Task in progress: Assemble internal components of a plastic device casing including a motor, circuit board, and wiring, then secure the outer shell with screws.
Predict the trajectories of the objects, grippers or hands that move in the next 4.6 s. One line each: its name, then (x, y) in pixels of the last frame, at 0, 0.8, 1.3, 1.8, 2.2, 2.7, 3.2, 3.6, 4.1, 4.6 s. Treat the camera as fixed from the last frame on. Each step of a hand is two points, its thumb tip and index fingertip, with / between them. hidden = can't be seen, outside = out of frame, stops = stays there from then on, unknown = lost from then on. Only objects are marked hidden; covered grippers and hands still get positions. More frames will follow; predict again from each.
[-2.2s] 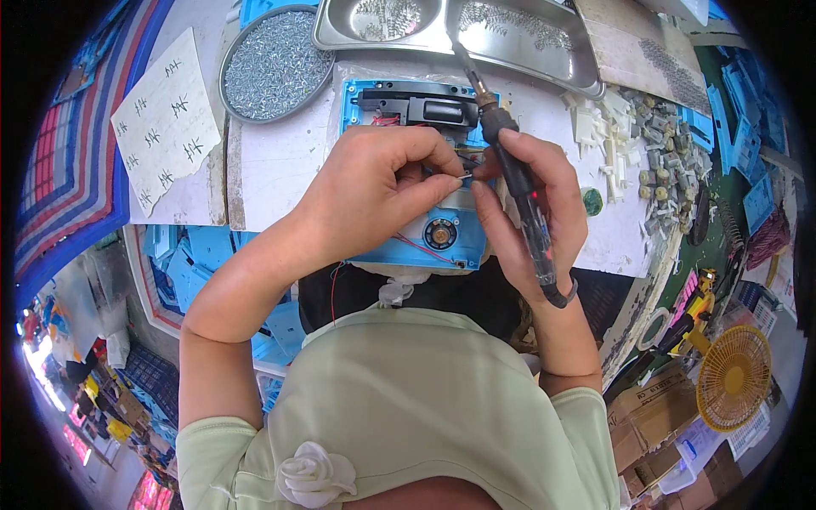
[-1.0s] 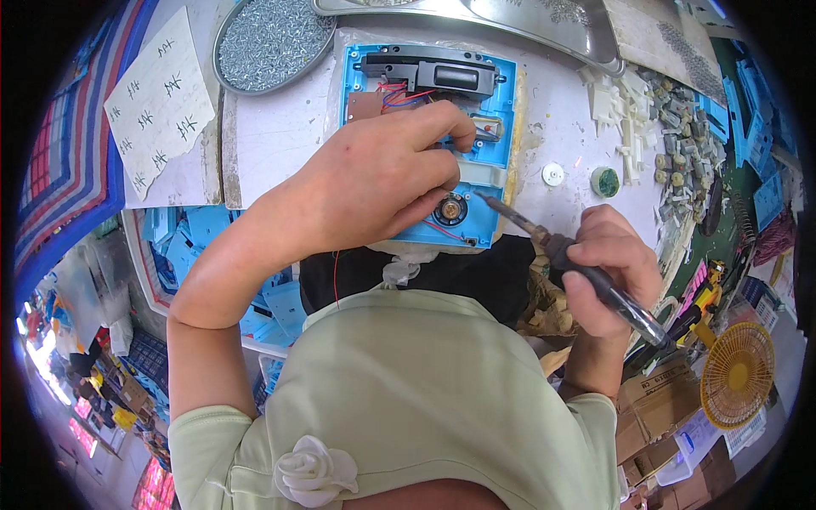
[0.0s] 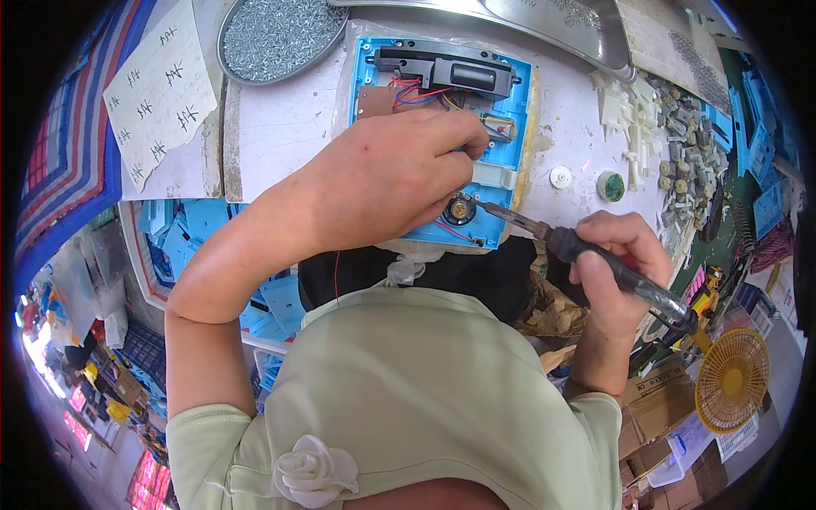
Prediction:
black soldering iron: (587, 256) (576, 263) (567, 265) (604, 285) (726, 334) (746, 281) hidden hidden hidden hidden
left hand: (443, 188)/(448, 176) (440, 190)/(448, 180) (438, 190)/(443, 181) (441, 189)/(444, 181) (421, 190)/(436, 177) (415, 189)/(436, 177) (421, 179)/(453, 164) (417, 191)/(456, 175) (454, 157)/(483, 134) (457, 150)/(488, 127)
right hand: (572, 253)/(583, 228) (563, 275)/(580, 242) (546, 270)/(562, 242) (600, 291)/(624, 263) (733, 340)/(728, 345) (744, 274)/(741, 271) (461, 225)/(482, 214) (462, 223)/(477, 211) (502, 133)/(530, 144) (512, 133)/(536, 144)

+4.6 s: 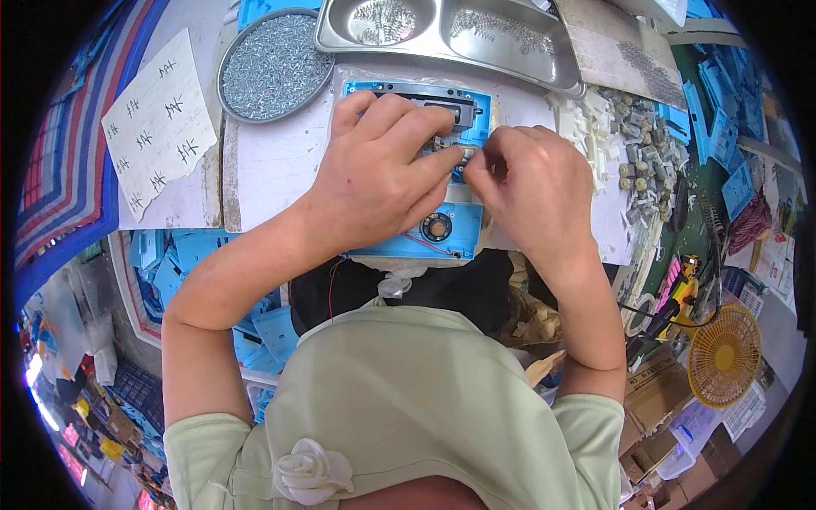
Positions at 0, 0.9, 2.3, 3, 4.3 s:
blue plastic back cover: hidden hidden (763, 128) (415, 133) (411, 169)
left hand: (431, 176)/(457, 154) (431, 179)/(456, 157) (447, 127)/(465, 93) (374, 143)/(362, 88) (262, 94)/(254, 81)
right hand: (478, 157)/(499, 165) (482, 153)/(491, 159) (761, 161)/(762, 158) (482, 216)/(521, 134) (474, 223)/(480, 175)

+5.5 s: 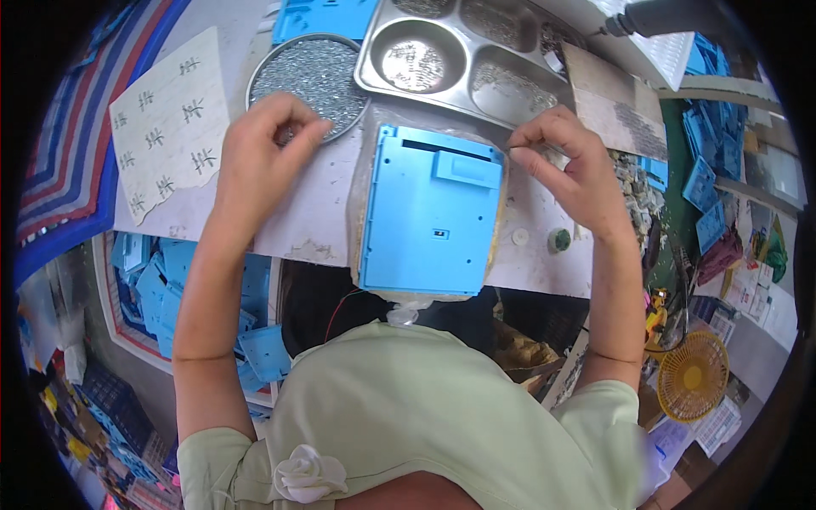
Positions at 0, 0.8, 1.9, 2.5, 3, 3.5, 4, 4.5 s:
left hand: (319, 124)/(306, 127) (390, 162)/(369, 154) (483, 238)/(476, 234) (475, 133)/(472, 126) (476, 129)/(474, 123) (288, 106)/(280, 102) (282, 92)/(277, 87) (314, 174)/(315, 162)
right hand: (516, 153)/(515, 140) (517, 178)/(517, 162) (494, 243)/(518, 233) (505, 216)/(516, 203) (476, 224)/(481, 212) (509, 183)/(512, 163) (324, 64)/(332, 63) (474, 257)/(475, 247)

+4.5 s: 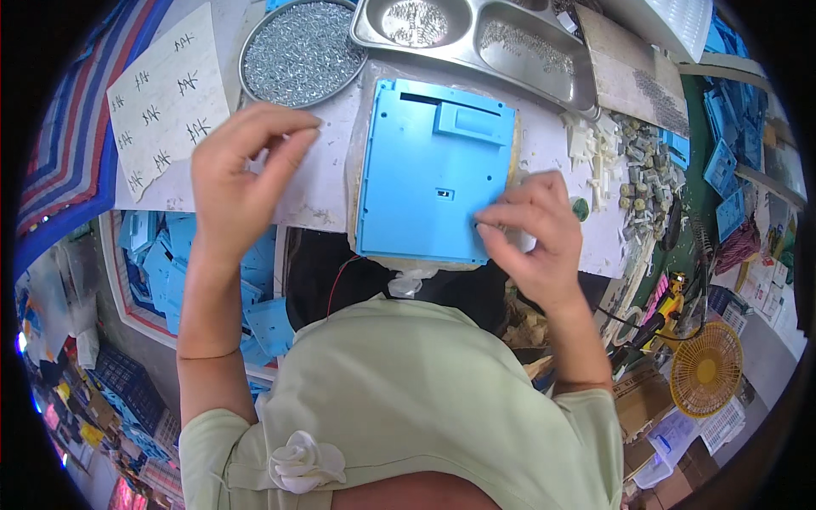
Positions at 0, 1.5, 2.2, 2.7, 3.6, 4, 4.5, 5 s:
gray electric screwdriver: hidden (657, 265) (625, 335) (613, 330) (668, 98) (671, 69) (270, 112) (126, 82)
left hand: (305, 134)/(305, 122) (455, 222)/(463, 209) (445, 209)/(454, 197) (445, 208)/(454, 196) (446, 217)/(449, 207) (446, 214)/(447, 204) (424, 188)/(422, 173) (405, 168)/(390, 152)
right hand: (483, 221)/(483, 210) (692, 385)/(697, 270) (573, 382)/(592, 327) (546, 368)/(564, 323) (637, 122)/(635, 115) (632, 94)/(625, 66) (628, 361)/(603, 206) (614, 248)/(541, 80)

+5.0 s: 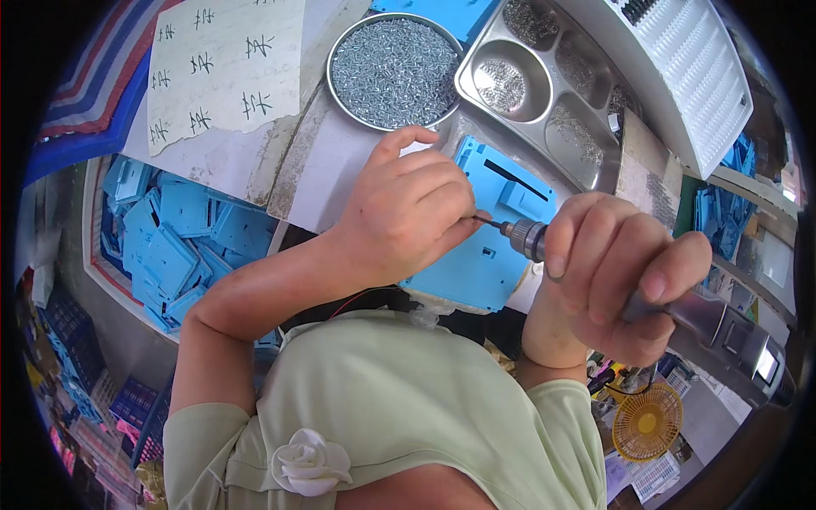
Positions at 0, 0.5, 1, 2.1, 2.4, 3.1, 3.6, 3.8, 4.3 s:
gray electric screwdriver: (650, 296) (649, 173) (655, 215) (575, 332) (567, 339) (561, 371) (468, 429) (490, 417) (660, 333)
left hand: (467, 223)/(467, 210) (395, 90)/(389, 89) (406, 106)/(387, 107) (396, 84)/(385, 82) (400, 74)/(382, 76) (410, 252)/(417, 243) (349, 213)/(404, 170) (397, 206)/(445, 187) (469, 251)/(497, 242)
right hand: (656, 358)/(659, 292) (591, 134)/(594, 116) (574, 166)/(589, 156) (494, 362)/(531, 293) (451, 342)/(490, 294) (537, 417)/(541, 343) (402, 391)/(432, 367) (427, 404)/(452, 372) (639, 305)/(644, 277)

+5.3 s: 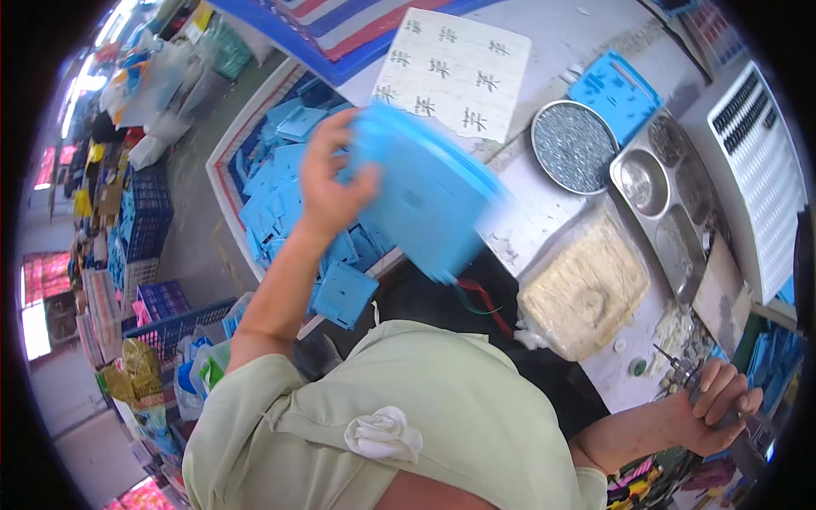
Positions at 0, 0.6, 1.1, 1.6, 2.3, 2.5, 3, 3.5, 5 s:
blue device casing with electronics: (422, 194) (439, 188) (269, 167) hidden hidden hidden hidden hidden hidden
blue plastic back cover: (420, 194) (433, 190) (269, 167) hidden hidden hidden hidden hidden hidden
gray electric screwdriver: (722, 411) (729, 409) (731, 391) (726, 405) (723, 434) (780, 272) stops
blue device casing with circuit board: hidden hidden hidden hidden outside outside (599, 278) (590, 285) (583, 286)
left hand: (378, 171)/(363, 149) (399, 163)/(388, 133) (249, 175)/(245, 184) (526, 71)/(515, 62) outside outside (676, 224)/(663, 220) (546, 335)/(578, 335) (506, 306)/(517, 298)
right hand: (735, 433)/(739, 411) (729, 421)/(732, 390) (734, 394)/(735, 372) (736, 375)/(738, 351) (749, 387)/(754, 381) (724, 364)/(738, 362) (659, 290)/(631, 273) (619, 308)/(612, 331) (694, 318)/(702, 309)

